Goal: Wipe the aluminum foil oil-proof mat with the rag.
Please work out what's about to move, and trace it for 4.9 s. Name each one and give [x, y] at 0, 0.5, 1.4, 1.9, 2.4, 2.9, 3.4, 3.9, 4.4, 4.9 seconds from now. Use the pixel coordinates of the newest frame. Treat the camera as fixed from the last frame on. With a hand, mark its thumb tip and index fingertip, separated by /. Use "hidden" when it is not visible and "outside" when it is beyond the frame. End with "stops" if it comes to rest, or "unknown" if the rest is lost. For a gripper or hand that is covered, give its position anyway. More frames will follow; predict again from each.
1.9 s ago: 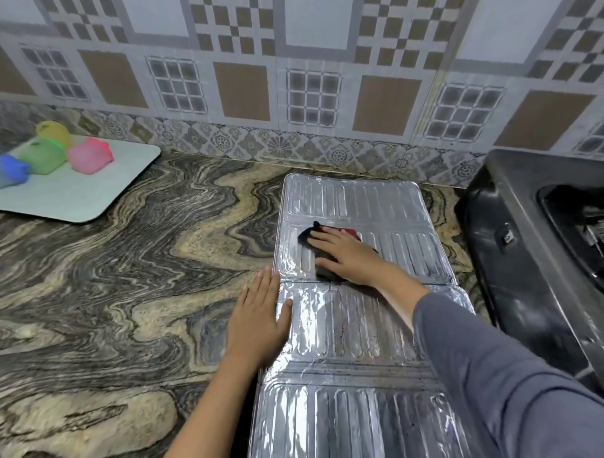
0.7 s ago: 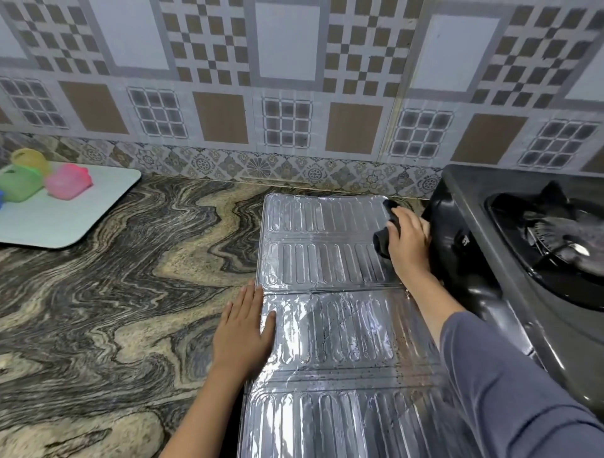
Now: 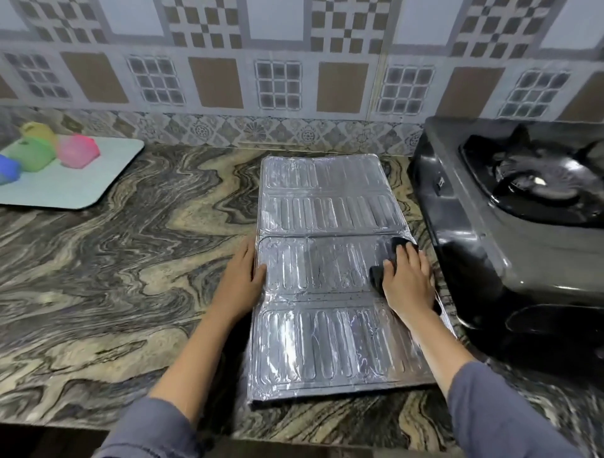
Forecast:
black and red rag: [391, 268] [367, 263] [280, 277] [392, 287] [386, 310] [310, 316] [351, 324] [423, 322] [370, 361] [297, 384]
left hand: [266, 264]/[257, 235] [263, 319]/[248, 283] [268, 354]/[249, 310] [274, 357]/[250, 313] [259, 368]/[243, 330] [244, 382]/[239, 342] stops
right hand: [388, 260]/[401, 245] [348, 257]/[363, 241] [264, 292]/[253, 275] [369, 286]/[370, 265] [363, 310]/[370, 286] [285, 319]/[299, 291] [332, 343]/[321, 309] [402, 318]/[415, 294] [336, 362]/[359, 329] [281, 419]/[271, 387]

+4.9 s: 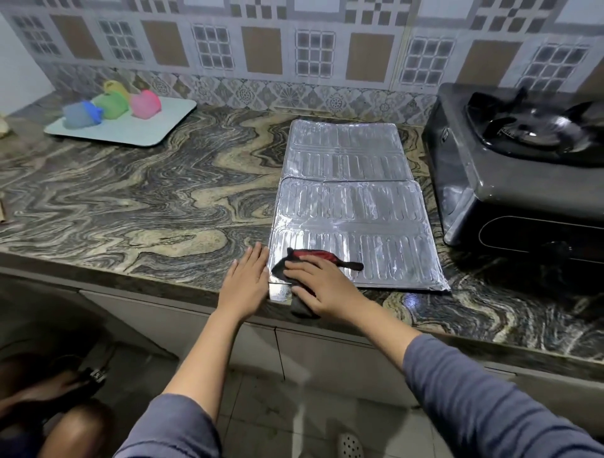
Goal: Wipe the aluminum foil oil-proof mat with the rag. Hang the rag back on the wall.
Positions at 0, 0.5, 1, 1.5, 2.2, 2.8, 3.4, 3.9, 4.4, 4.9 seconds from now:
black and red rag: [307, 269] [373, 275] [403, 286] [388, 218] [410, 136] [433, 90] outside outside outside outside
left hand: [265, 266]/[266, 243] [267, 266]/[267, 243] [269, 263]/[268, 254] [353, 198]/[357, 169] [401, 23]/[405, 21] [352, 7]/[355, 1] outside outside outside outside
right hand: [292, 285]/[286, 274] [352, 291]/[344, 279] [382, 279]/[378, 270] [371, 202]/[360, 187] [421, 88]/[416, 85] [443, 59]/[436, 55] outside outside outside outside

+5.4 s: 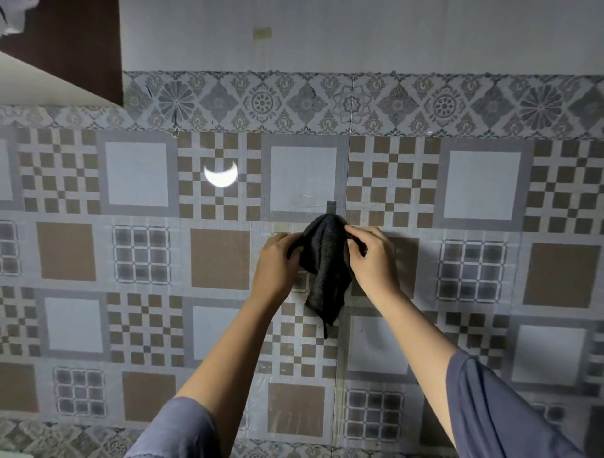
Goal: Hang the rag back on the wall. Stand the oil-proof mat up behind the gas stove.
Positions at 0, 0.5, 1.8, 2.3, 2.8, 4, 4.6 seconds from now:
left hand: [299, 246]/[303, 232] [312, 246]/[298, 220] outside outside outside unknown
right hand: [352, 238]/[348, 223] [360, 247]/[358, 230] outside outside outside outside outside

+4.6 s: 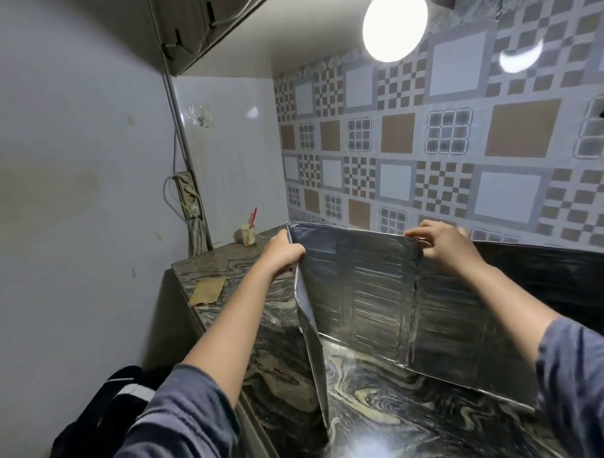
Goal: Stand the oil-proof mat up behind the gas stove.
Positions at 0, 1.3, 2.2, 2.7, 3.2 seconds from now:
aluminum foil oil-proof mat: [408, 302] outside outside outside outside
left hand: [300, 255]/[292, 238] [440, 232]/[446, 219] outside outside outside
right hand: [417, 244]/[403, 231] outside outside outside outside

